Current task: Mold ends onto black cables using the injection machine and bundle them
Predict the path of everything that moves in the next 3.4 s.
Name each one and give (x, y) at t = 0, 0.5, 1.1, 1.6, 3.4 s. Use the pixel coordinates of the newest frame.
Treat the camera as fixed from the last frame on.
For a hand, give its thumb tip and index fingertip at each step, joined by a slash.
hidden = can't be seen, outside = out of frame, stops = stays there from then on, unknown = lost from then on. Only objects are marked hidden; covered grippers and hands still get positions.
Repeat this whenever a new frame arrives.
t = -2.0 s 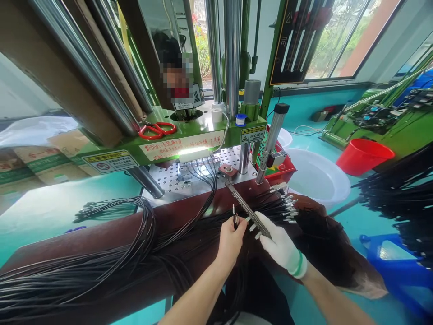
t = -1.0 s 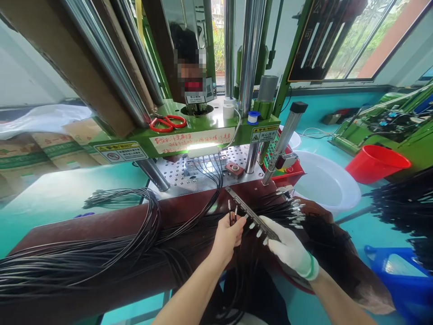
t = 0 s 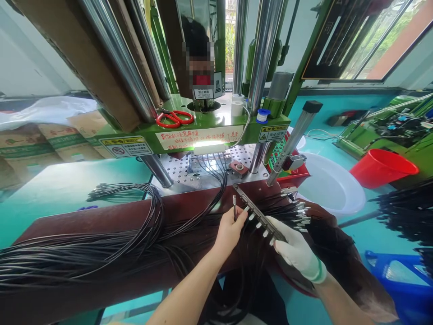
slotted metal jig bar: (258, 214) (256, 215) (256, 217) (255, 219) (249, 207)
small bunch of black cables with metal plugs: (249, 251) (247, 251) (245, 250) (244, 251) (238, 223)
left hand: (247, 211)/(243, 219) (239, 208)/(236, 211) (236, 211)/(234, 225) (235, 211)/(233, 224) (221, 202)/(219, 201)
right hand: (276, 245)/(263, 219) (276, 244)/(261, 219) (274, 241)/(262, 220) (274, 245)/(259, 221) (216, 174)/(213, 169)

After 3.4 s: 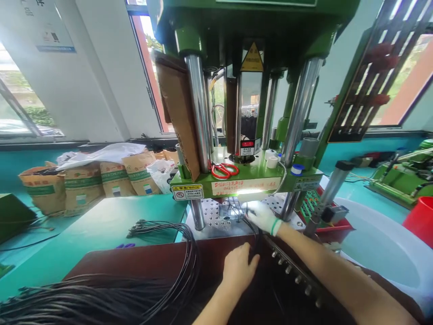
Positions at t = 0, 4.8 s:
slotted metal jig bar: (291, 265) (291, 253)
small bunch of black cables with metal plugs: (281, 287) (292, 290)
left hand: (257, 255)/(253, 253) (226, 269)/(226, 261)
right hand: (250, 220)/(247, 214) (325, 270)/(311, 263)

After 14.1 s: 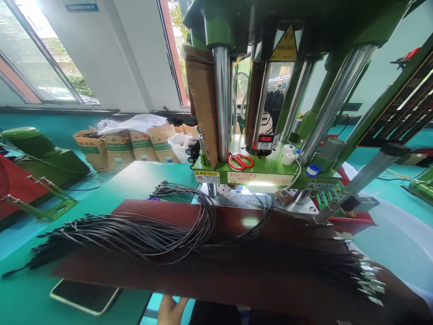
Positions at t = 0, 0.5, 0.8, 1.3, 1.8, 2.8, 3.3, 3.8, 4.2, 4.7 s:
small bunch of black cables with metal plugs: hidden hidden hidden hidden (309, 238) (311, 218) (325, 247) outside (318, 312) (311, 306)
right hand: (357, 287)/(347, 245) (357, 300)/(355, 271) (341, 316)/(344, 304) outside/(356, 311) outside/(350, 315) (299, 284)/(293, 248) (401, 281)/(341, 231) outside (332, 263)/(305, 245) (317, 279)/(292, 257)

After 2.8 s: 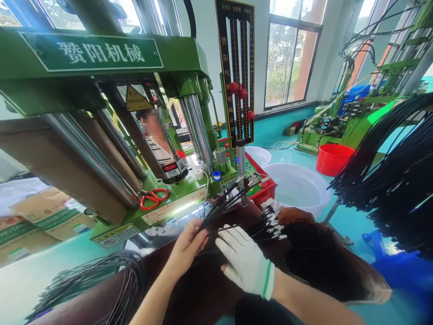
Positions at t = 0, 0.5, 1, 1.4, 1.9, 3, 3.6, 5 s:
slotted metal jig bar: hidden hidden hidden hidden hidden (220, 218) (233, 229) (226, 230)
small bunch of black cables with metal plugs: (218, 210) (227, 227) (231, 304) (241, 280) (239, 279) (221, 282) (234, 284) (233, 293)
left hand: (207, 229)/(205, 233) (213, 248)/(214, 244) outside (245, 280)/(253, 298) (248, 260)/(248, 265) (221, 251)/(225, 260) (244, 254)/(237, 260) (236, 248)/(237, 259)
right hand: (226, 270)/(216, 243) (253, 223)/(230, 209) outside (230, 237)/(215, 236) (230, 256)/(217, 251) (231, 221)/(226, 216) (247, 238)/(242, 241) (243, 250)/(238, 237)

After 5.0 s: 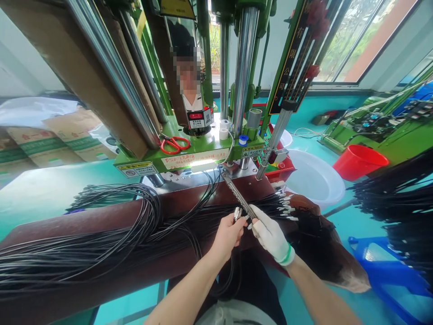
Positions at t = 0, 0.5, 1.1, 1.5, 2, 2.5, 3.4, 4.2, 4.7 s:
slotted metal jig bar: (239, 197) (242, 196) (237, 201) (241, 201) (239, 203) (242, 198) (239, 202) (237, 206) (237, 209)
left hand: (248, 215)/(245, 224) (241, 208)/(235, 216) (245, 211)/(237, 218) (229, 204)/(229, 211) (236, 208)/(233, 215) (211, 193)/(214, 206) (229, 204)/(226, 212) (225, 201)/(219, 215) (226, 204)/(220, 216)

